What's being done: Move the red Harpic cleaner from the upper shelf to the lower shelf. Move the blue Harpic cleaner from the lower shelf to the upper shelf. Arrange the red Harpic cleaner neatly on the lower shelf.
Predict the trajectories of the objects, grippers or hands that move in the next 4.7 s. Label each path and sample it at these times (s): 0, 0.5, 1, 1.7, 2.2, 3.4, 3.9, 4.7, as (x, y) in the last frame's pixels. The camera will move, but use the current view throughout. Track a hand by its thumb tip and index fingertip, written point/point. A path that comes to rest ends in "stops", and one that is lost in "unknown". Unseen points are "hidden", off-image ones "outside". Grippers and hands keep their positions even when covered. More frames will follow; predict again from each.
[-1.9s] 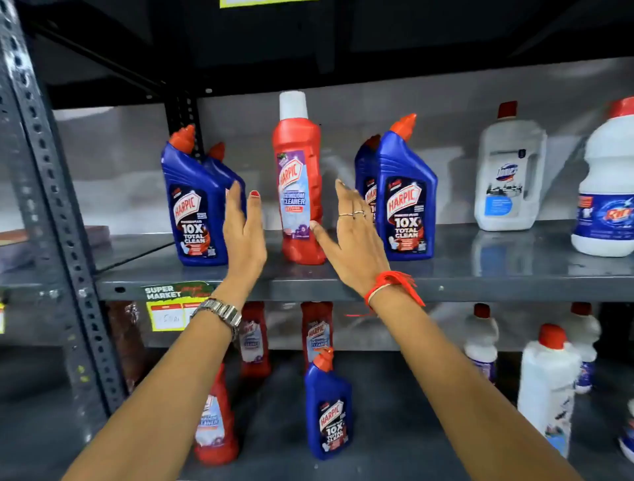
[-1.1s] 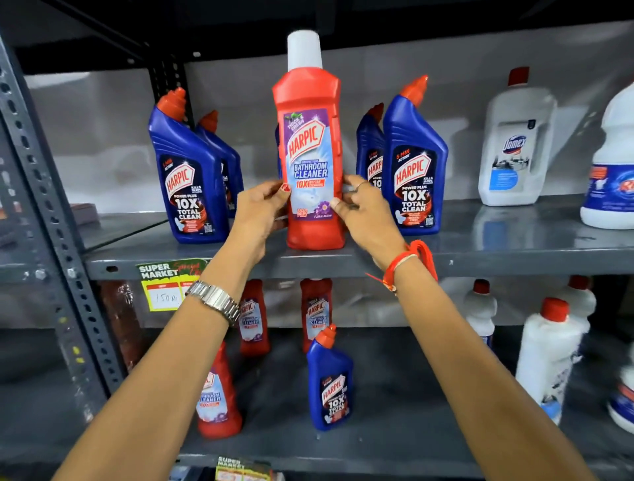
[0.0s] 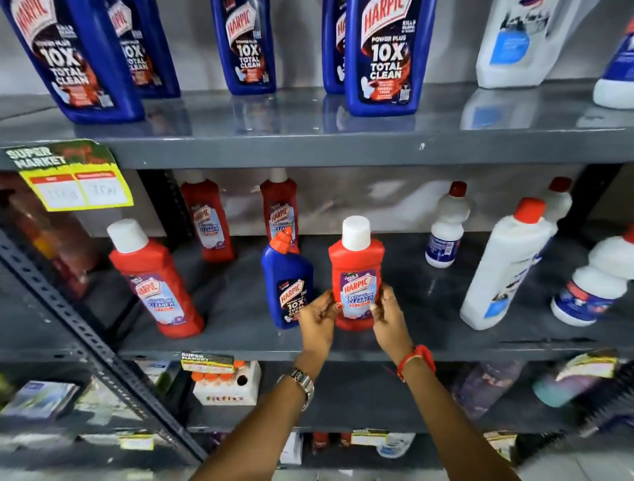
red Harpic bathroom cleaner bottle: (356, 277) (359, 271) (359, 271) (359, 271) (359, 271) (357, 275) (298, 277) (273, 270)
blue Harpic toilet cleaner bottle: (287, 282) (287, 282) (289, 283) (235, 146) outside (231, 33) stops
left hand: (337, 308)/(335, 286) (268, 302)/(265, 280) (272, 303)/(273, 287) (196, 187)/(204, 150) (179, 10)/(198, 7) (346, 292)/(344, 279) (281, 295)/(284, 285) (331, 295)/(303, 265)
right hand: (372, 303)/(373, 284) (375, 318)/(375, 294) (308, 303)/(313, 277) (278, 206)/(286, 149) (244, 39)/(263, 17) (370, 304)/(380, 279) (309, 303)/(317, 285) (376, 325)/(391, 298)

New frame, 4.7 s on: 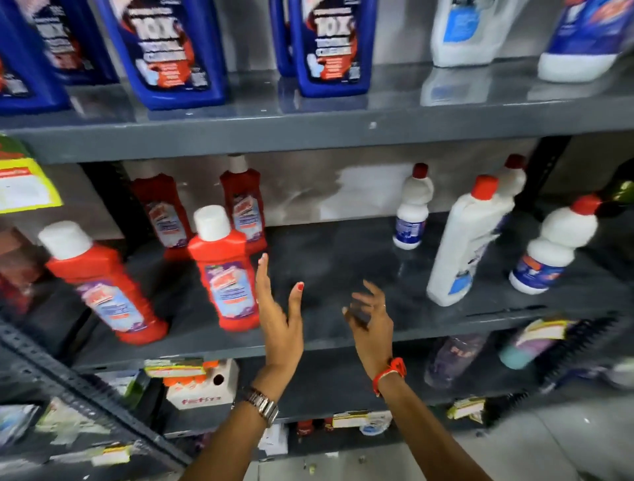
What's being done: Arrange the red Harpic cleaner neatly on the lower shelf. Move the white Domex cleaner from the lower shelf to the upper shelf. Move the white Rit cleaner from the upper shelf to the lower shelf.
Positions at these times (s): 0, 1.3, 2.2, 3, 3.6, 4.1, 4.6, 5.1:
large white Domex cleaner bottle: (465, 244) (580, 184) outside outside stops
white Rit bottle with red cap and blue label: (586, 25) (586, 25) (586, 25) outside outside (571, 203) (460, 258) (500, 257)
left hand: (299, 285)/(267, 256) (578, 218)/(549, 181) outside outside outside (632, 213)/(573, 187) (492, 261)/(461, 250) (505, 235)/(476, 208)
right hand: (348, 311)/(360, 284) (589, 201)/(591, 183) outside (594, 35)/outside outside (538, 273)/(552, 230) (454, 299)/(461, 265) (491, 267)/(513, 234)

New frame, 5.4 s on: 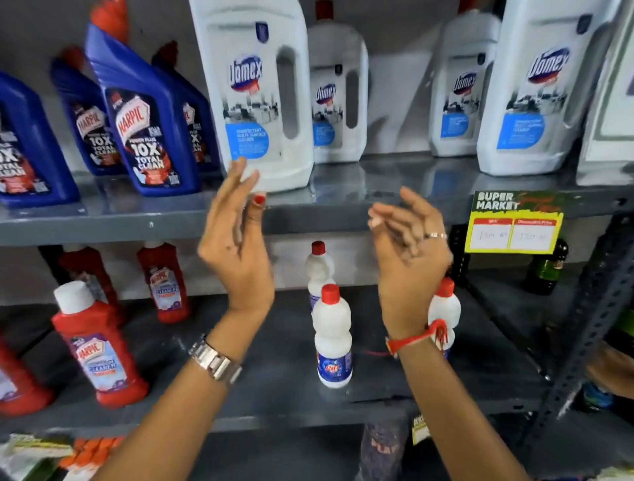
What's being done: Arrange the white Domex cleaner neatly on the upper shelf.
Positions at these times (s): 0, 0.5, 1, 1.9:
large white Domex cleaner bottle: (257, 87) (256, 81) (336, 77) (358, 105)
left hand: (261, 197)/(246, 170) (230, 139)/(227, 116) (301, 130)/(303, 113) (307, 300)/(304, 272)
right hand: (376, 219)/(399, 191) (289, 134)/(298, 137) (366, 128)/(371, 134) (388, 293)/(386, 273)

